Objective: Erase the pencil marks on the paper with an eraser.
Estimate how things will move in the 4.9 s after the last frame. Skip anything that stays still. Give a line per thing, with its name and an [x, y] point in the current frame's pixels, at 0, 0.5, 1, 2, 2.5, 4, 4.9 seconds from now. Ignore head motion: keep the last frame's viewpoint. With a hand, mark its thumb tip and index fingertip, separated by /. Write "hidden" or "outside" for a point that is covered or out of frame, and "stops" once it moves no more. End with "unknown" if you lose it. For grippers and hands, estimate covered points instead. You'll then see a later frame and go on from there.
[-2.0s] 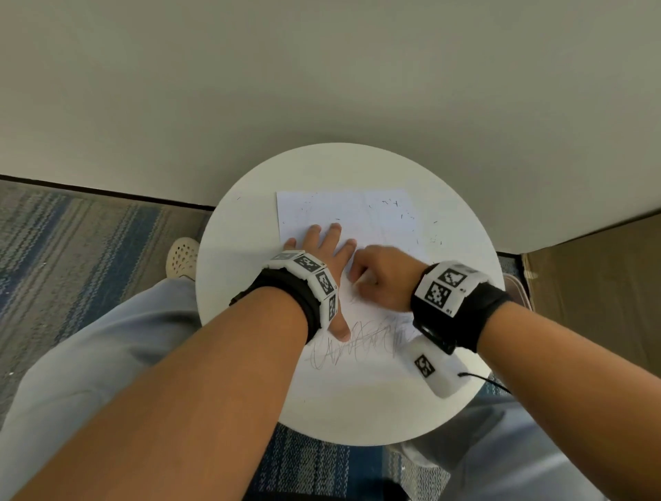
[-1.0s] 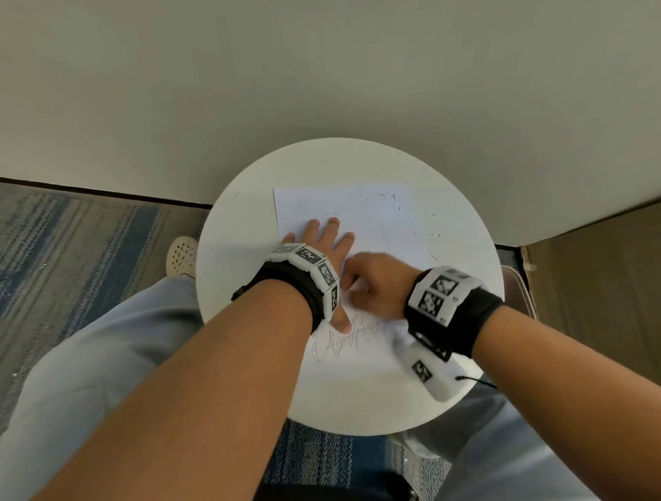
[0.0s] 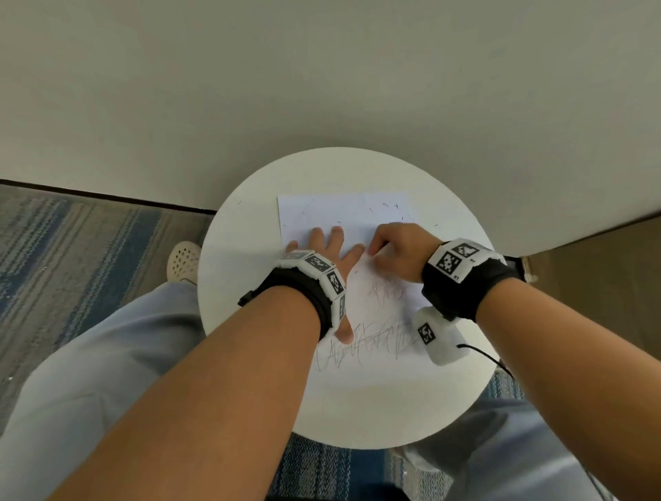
small white eraser: hidden hidden hidden [379, 283] [380, 303] hidden hidden
left hand: [349, 337]/[359, 242] [347, 338]/[364, 242] [349, 339]/[364, 242] [350, 337]/[365, 242] [350, 335]/[365, 241] [343, 338]/[364, 243] [381, 334]/[384, 244]
right hand: [375, 260]/[372, 255] [381, 259]/[378, 254] [375, 279]/[374, 272] [378, 285]/[374, 278] [381, 303]/[375, 296] [397, 262]/[393, 258] [400, 262]/[395, 257]

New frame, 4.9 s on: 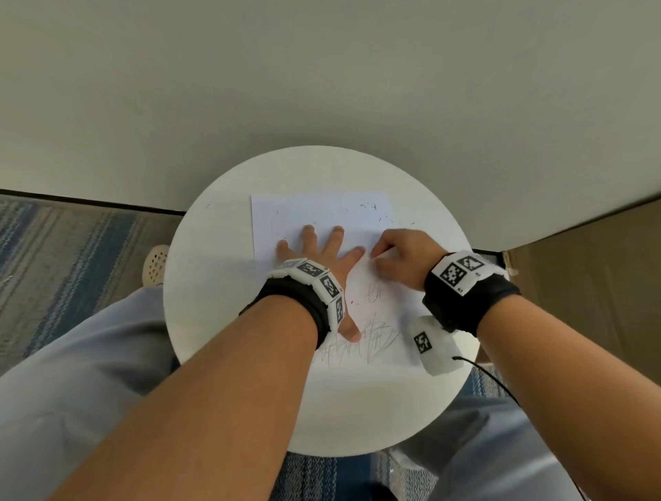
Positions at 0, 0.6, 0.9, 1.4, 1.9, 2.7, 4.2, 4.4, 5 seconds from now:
left hand: [357, 337]/[360, 245] [357, 337]/[361, 244] [357, 337]/[362, 244] [359, 337]/[361, 246] [357, 337]/[362, 245] [358, 337]/[362, 244] [353, 336]/[350, 235] [276, 355]/[259, 243] [266, 367]/[258, 258]
right hand: [375, 263]/[371, 258] [376, 274]/[371, 270] [367, 293]/[364, 286] [360, 296]/[359, 291] [368, 294]/[367, 288] [372, 302]/[370, 297] [394, 260]/[385, 257] [388, 261]/[387, 256] [278, 295]/[257, 305]

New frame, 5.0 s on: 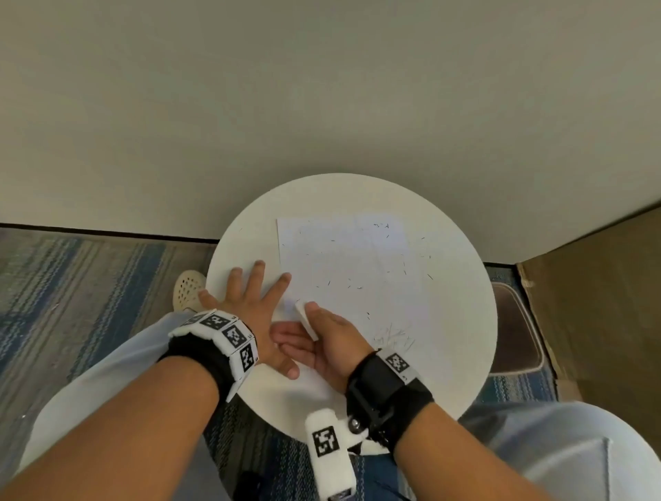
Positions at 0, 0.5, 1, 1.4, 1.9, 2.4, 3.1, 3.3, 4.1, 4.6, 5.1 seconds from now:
small white eraser: [307, 320] [322, 329] [340, 315] [326, 324] [297, 316] [293, 332] hidden hidden hidden hidden hidden
white paper sheet: [355, 299] [355, 299] [337, 293] [324, 287] stops
left hand: [297, 372]/[285, 274] [295, 376]/[285, 276] [286, 361]/[271, 265] [282, 372]/[277, 272] [279, 379]/[281, 271] [280, 380]/[288, 274] [280, 381]/[302, 286] stops
right hand: [305, 305]/[287, 316] [319, 310]/[297, 322] [342, 306]/[337, 320] [327, 315]/[336, 325] [290, 313]/[302, 314] [286, 331]/[300, 328] [282, 341]/[287, 332] [283, 331]/[290, 324] [294, 333]/[302, 327] [302, 327]/[310, 322] [306, 325]/[316, 320]

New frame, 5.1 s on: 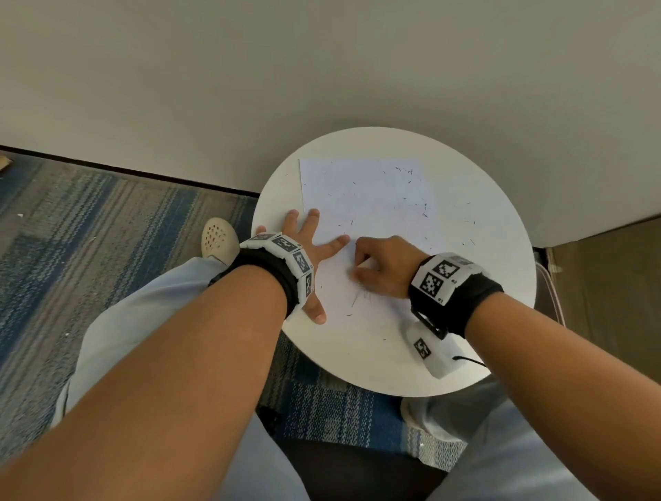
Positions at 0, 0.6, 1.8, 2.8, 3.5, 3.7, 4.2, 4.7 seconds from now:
left hand: [320, 321]/[344, 233] [321, 320]/[344, 233] [346, 310]/[362, 234] stops
right hand: [349, 273]/[358, 269] [346, 297]/[357, 291] [367, 266]/[377, 266] [358, 272]/[368, 270] [361, 286]/[370, 281] [369, 266]/[378, 263] [376, 263]/[385, 260] [375, 269]/[384, 267]

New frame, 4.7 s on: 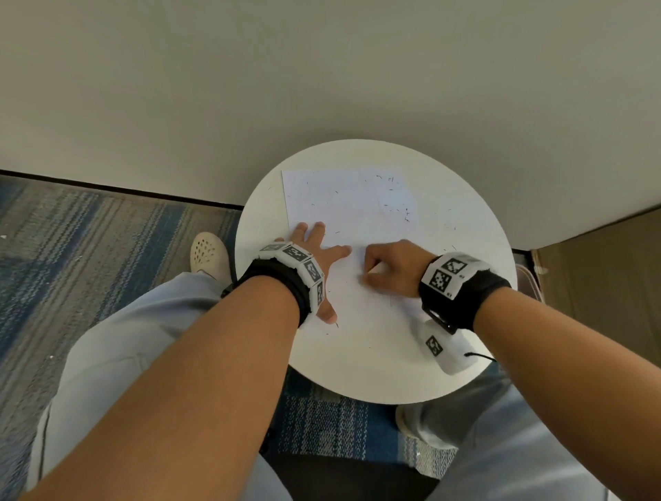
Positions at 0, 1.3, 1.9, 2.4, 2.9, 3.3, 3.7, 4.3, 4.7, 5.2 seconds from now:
left hand: [331, 318]/[347, 243] [357, 318]/[373, 245] [356, 319]/[373, 244] [354, 320]/[379, 243] [353, 319]/[379, 242] [353, 319]/[380, 243] [355, 318]/[385, 240] stops
right hand: [358, 278]/[368, 276] [370, 273]/[378, 269] [369, 279]/[380, 278] [377, 277]/[386, 274] [381, 271]/[390, 271] [370, 297]/[380, 295] [391, 264]/[399, 264] [387, 281]/[394, 278] [391, 274]/[400, 272] [386, 282]/[393, 281]

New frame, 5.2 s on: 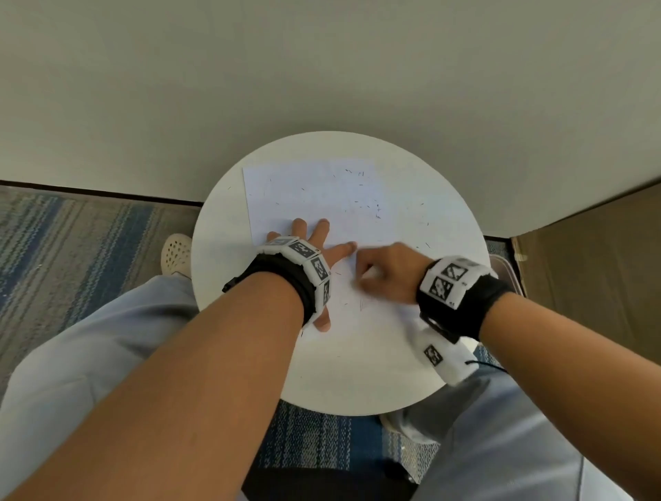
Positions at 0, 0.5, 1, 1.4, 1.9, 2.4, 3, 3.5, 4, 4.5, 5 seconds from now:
small white eraser: hidden [365, 286] [374, 273] [374, 281] hidden hidden [381, 253] [390, 259] [382, 285] [391, 272] [378, 281]
left hand: [323, 326]/[355, 241] [323, 327]/[355, 241] [322, 327]/[354, 242] [334, 323]/[353, 240] [344, 317]/[359, 239] [345, 319]/[361, 240] [345, 318]/[364, 237] [346, 317]/[364, 236] [345, 318]/[363, 236] [346, 318]/[364, 235] [370, 321]/[384, 244]
right hand: [354, 286]/[361, 285] [364, 289]/[371, 285] [371, 275]/[379, 272] [373, 283]/[382, 280] [369, 254]/[377, 254] [359, 259]/[364, 256] [378, 254]/[385, 250] [386, 260]/[393, 258] [379, 284]/[388, 279] [390, 272]/[401, 270] [377, 279]/[384, 276]

